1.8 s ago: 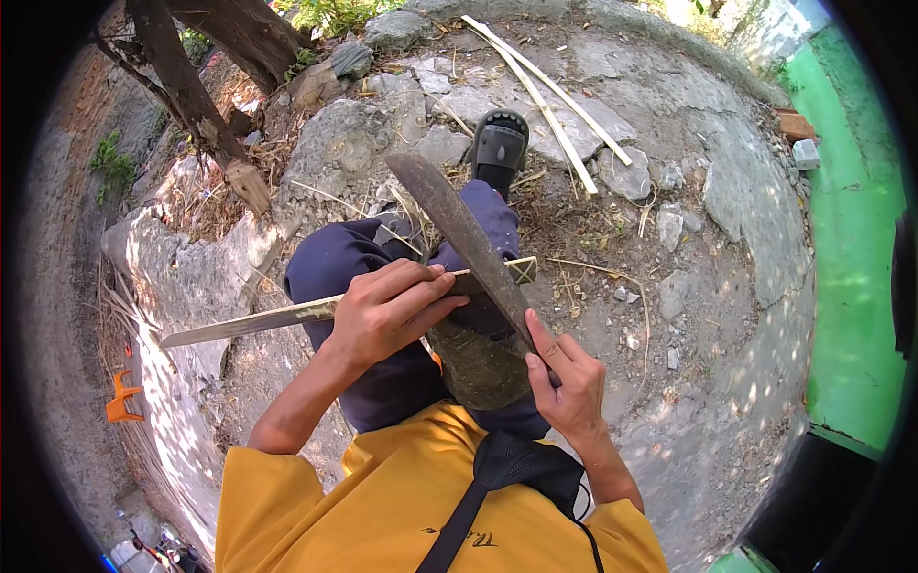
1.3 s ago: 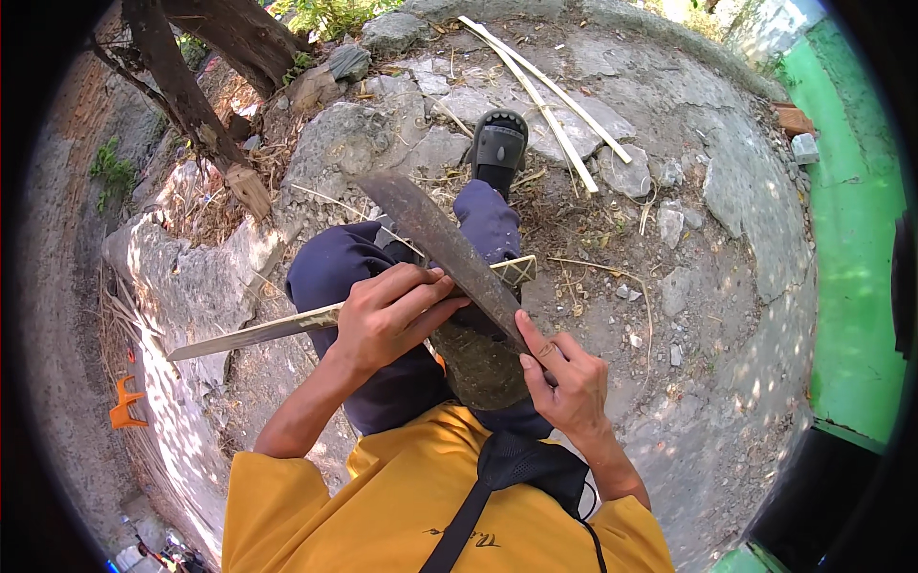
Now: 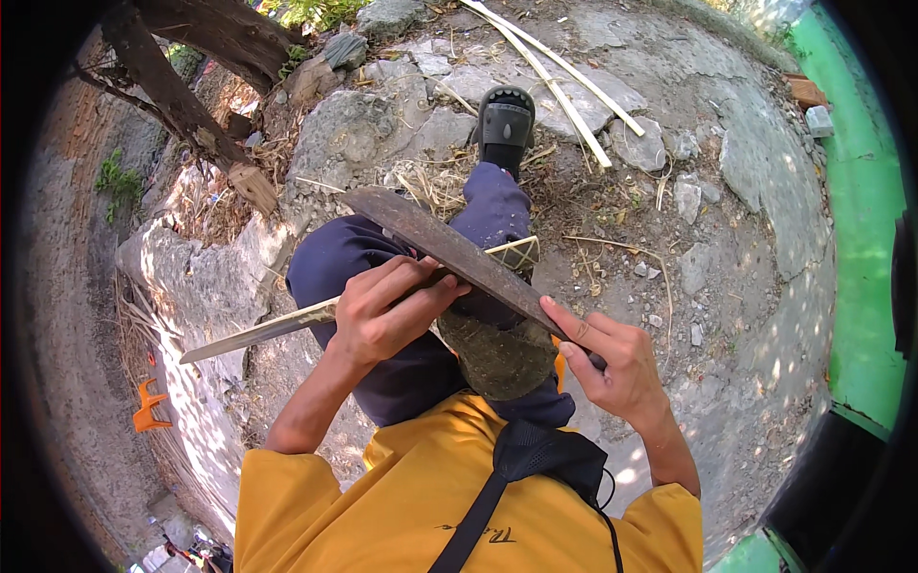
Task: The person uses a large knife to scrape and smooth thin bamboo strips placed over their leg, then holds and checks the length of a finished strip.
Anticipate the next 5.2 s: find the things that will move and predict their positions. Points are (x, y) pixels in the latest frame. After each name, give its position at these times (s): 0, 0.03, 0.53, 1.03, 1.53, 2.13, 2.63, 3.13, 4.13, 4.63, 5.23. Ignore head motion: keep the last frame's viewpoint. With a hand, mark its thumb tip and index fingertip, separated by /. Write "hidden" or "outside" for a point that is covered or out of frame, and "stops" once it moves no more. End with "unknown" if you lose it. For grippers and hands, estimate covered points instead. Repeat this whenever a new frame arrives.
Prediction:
large rusty knife: (470, 265) (470, 265) (461, 258) (686, 229) (631, 309) (589, 360) (589, 360) hidden hidden hidden hidden
dark carved sword-shaped bamboo strip: (337, 308) (337, 308) (331, 311) (320, 312) (158, 294) (315, 209) (386, 143) (331, 180) (649, 22) outside outside
left hand: (456, 287)/(449, 277) (456, 285)/(448, 277) (449, 280)/(451, 273) (452, 272)/(500, 239) (275, 239)/(384, 234) (247, 295)/(291, 252) (307, 222)/(370, 177) (529, 265)/(547, 218) (491, 122)/(461, 87) (538, 103)/(526, 115) (549, 155)/(593, 103)
right hand: (562, 346)/(547, 297) (562, 345)/(547, 296) (545, 332)/(529, 288) (664, 256)/(660, 235) (586, 293)/(603, 279) (606, 344)/(607, 331) (608, 431)/(603, 415) (550, 270)/(554, 207) (615, 12)/(602, 19) outside outside

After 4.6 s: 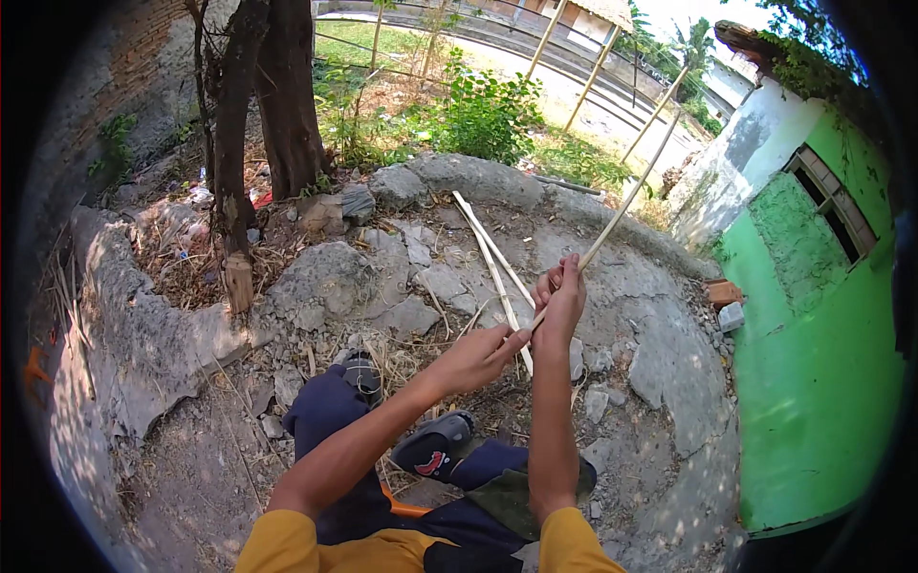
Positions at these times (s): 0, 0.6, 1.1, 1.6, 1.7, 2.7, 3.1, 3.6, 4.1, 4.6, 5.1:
dark carved sword-shaped bamboo strip: (595, 246) (607, 217) (594, 178) (598, 176) (604, 171) (730, 282) (760, 352) (745, 450) (733, 482) (716, 343) (604, 236)
left hand: (521, 336)/(506, 338) (533, 377)/(561, 349) (527, 355)/(528, 341) (500, 296)/(506, 331) (504, 296)/(508, 334) (517, 315)/(514, 349) (524, 326)/(516, 360) (529, 340)/(522, 370) (537, 341)/(527, 373) (537, 341)/(520, 320) (526, 344)/(522, 339)
right hand: (573, 250)/(561, 263) (594, 231)/(567, 232) (580, 188)/(557, 185) (555, 207)/(557, 166) (557, 206)/(550, 170) (629, 213)/(605, 251) (712, 244)/(674, 281) (794, 374)/(743, 353) (793, 432)/(759, 385) (703, 300)/(666, 321) (551, 267)/(541, 295)

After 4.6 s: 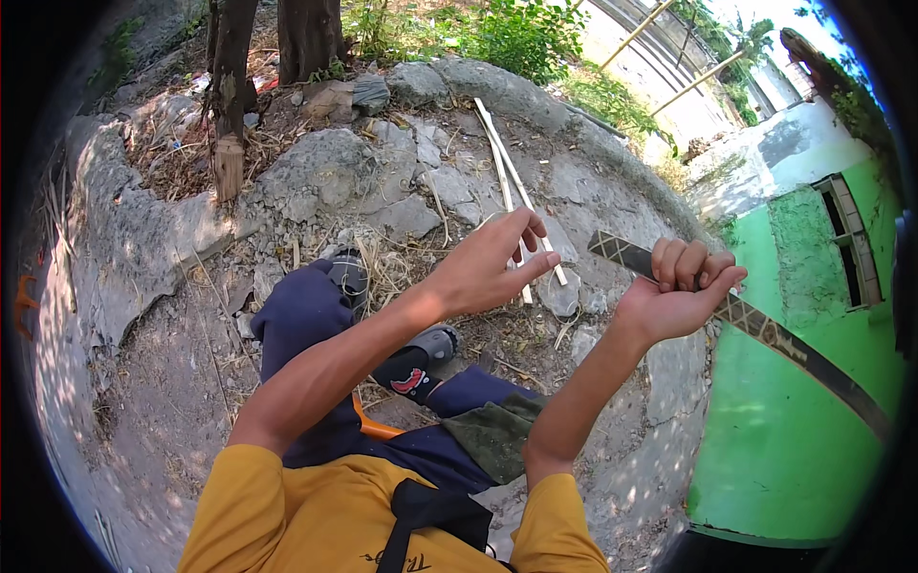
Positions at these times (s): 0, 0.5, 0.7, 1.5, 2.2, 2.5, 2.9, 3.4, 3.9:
dark carved sword-shaped bamboo strip: (753, 322) (648, 168) (624, 150) (571, 81) (428, 54) (391, 56) (378, 64) (352, 64) (267, 95)
left hand: (557, 264)/(539, 236) (538, 265)/(533, 259) (542, 269)/(535, 266) (495, 165)/(511, 235) (463, 134)/(484, 201) (453, 128)/(470, 199) (453, 130)/(475, 200) (486, 151)/(472, 197) (436, 113)/(401, 162)
right hand: (751, 272)/(707, 280) (584, 185)/(566, 214) (556, 185)/(547, 200) (553, 200)/(533, 166) (495, 253)/(501, 224) (498, 261)/(503, 226) (490, 246)/(498, 225) (514, 234)/(498, 227) (522, 220)/(489, 204)

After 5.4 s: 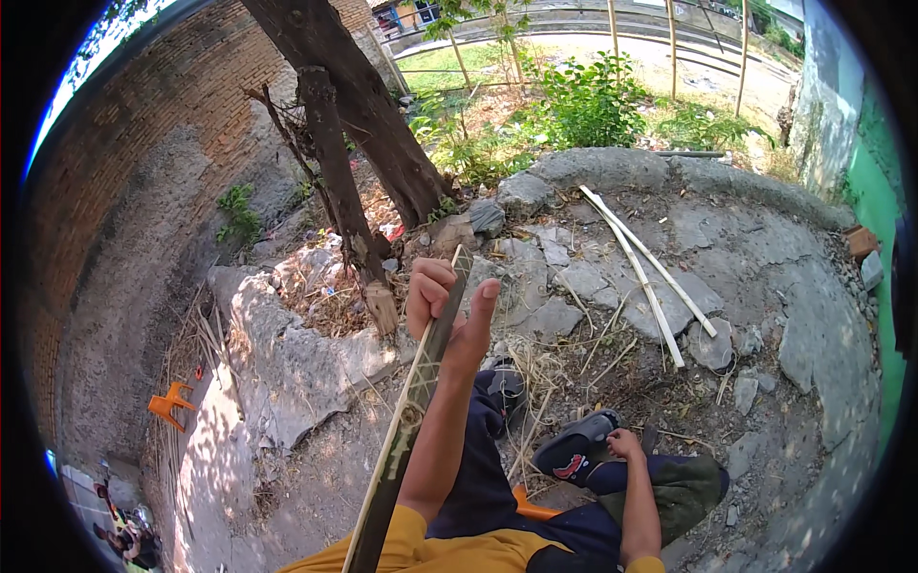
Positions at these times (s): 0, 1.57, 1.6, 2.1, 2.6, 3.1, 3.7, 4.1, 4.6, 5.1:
dark carved sword-shaped bamboo strip: (402, 437) (450, 452) (452, 452) (380, 196) (512, 153) (547, 153) (526, 155) (429, 179) (631, 317) (642, 362)
left hand: (493, 272)/(447, 300) (526, 316)/(519, 317) (524, 317)/(517, 317) (451, 240)/(469, 271) (522, 253)/(514, 272) (557, 278)/(548, 266) (531, 250)/(519, 295) (521, 253)/(491, 295) (547, 293)/(533, 294) (571, 312)/(565, 309)

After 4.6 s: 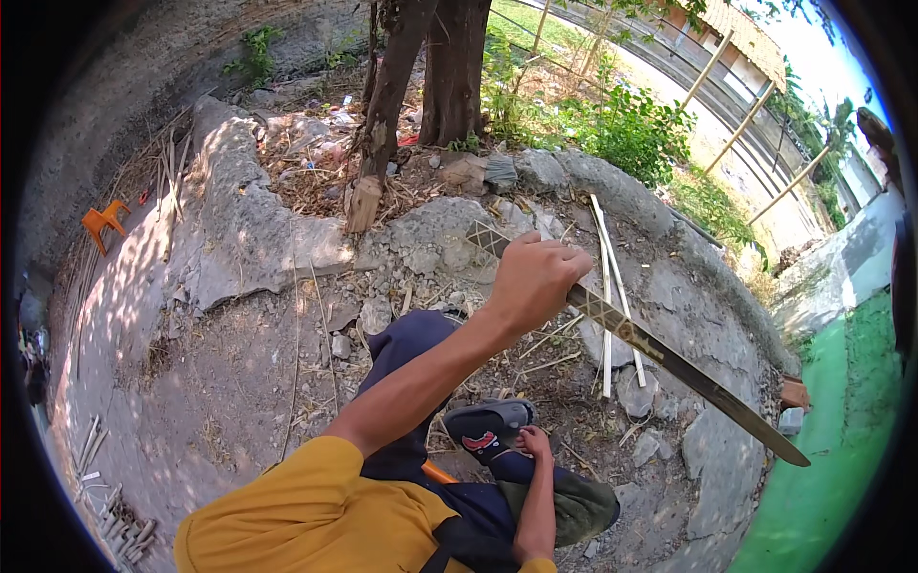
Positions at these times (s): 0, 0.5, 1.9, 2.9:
dark carved sword-shaped bamboo strip: (638, 340) (625, 381) (624, 374) (693, 269)
left hand: (574, 279)/(566, 273) (584, 306)/(582, 301) (576, 310)/(577, 302) (580, 282)/(560, 286)
right hand: (519, 426)/(519, 424) (519, 427)/(519, 424) (519, 426)/(518, 425) (553, 409)/(552, 402)

